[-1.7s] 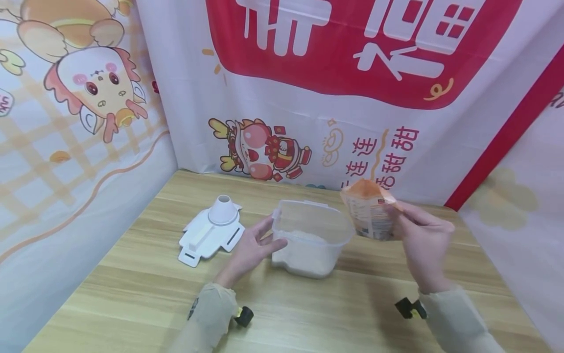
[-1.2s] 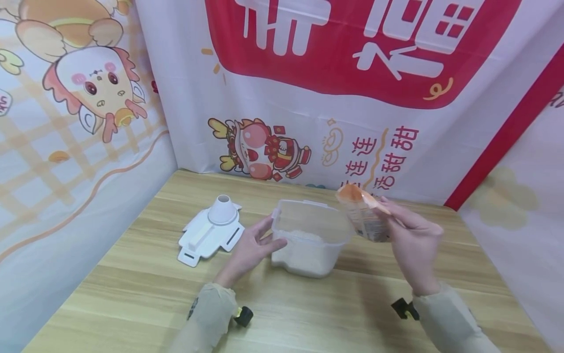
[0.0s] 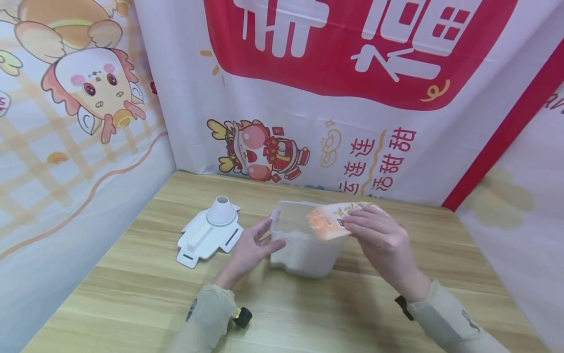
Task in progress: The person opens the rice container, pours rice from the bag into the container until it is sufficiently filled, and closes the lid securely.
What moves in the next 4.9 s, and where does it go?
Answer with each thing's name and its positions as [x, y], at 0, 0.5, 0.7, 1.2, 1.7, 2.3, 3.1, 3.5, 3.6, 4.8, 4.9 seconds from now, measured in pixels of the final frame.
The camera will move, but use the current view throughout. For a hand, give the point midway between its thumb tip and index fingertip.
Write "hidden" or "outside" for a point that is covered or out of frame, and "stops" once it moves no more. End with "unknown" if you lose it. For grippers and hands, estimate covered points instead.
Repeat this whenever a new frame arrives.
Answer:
orange and white rice bag: [344, 220] [341, 221] [341, 222] [339, 221] [339, 222] [335, 223] [331, 224] stops
right hand: [342, 224] [334, 229] [329, 230] [327, 230] [327, 231] [323, 234] [335, 229] [343, 234] stops

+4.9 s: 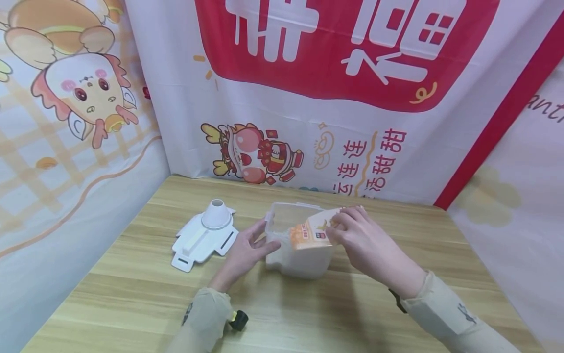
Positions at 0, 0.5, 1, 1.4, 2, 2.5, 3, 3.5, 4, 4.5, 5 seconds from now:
right hand: [334, 234] [334, 234] [335, 233] [333, 233] [334, 232] [339, 224] [334, 222] [328, 227] [327, 222] stops

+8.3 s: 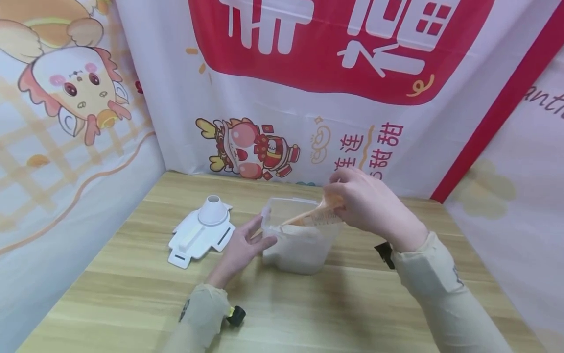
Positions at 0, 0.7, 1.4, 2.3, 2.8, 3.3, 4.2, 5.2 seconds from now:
orange and white rice bag: [318, 215] [318, 218] [313, 217] [308, 217] [308, 214] [313, 213] [319, 218] [343, 216]
right hand: [323, 205] [322, 209] [319, 208] [315, 210] [319, 207] [324, 206] [327, 209] [352, 212]

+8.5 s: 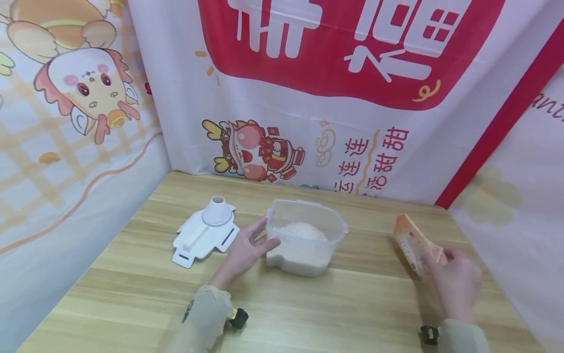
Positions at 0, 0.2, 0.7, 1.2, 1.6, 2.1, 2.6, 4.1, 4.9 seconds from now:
orange and white rice bag: [416, 246] [415, 247] [410, 245] [407, 248] [406, 246] [404, 247] [406, 247] [410, 253] [410, 253]
right hand: [429, 251] [427, 251] [426, 248] [419, 250] [415, 251] [411, 251] [410, 250] [352, 241] [327, 241]

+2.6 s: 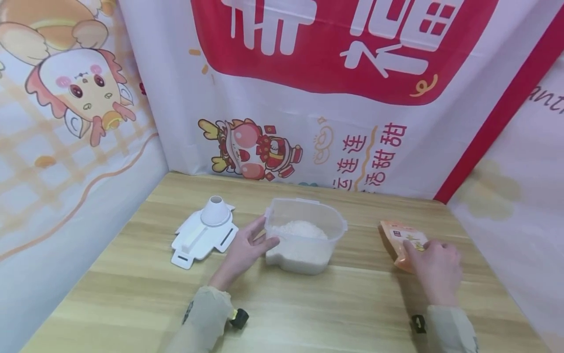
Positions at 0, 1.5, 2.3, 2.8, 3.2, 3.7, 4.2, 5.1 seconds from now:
left hand: [270, 225] [271, 224] [270, 224] [271, 224] [270, 225] [267, 228] [210, 226] [191, 224]
right hand: [410, 246] [351, 238] [326, 239] [317, 235] stops

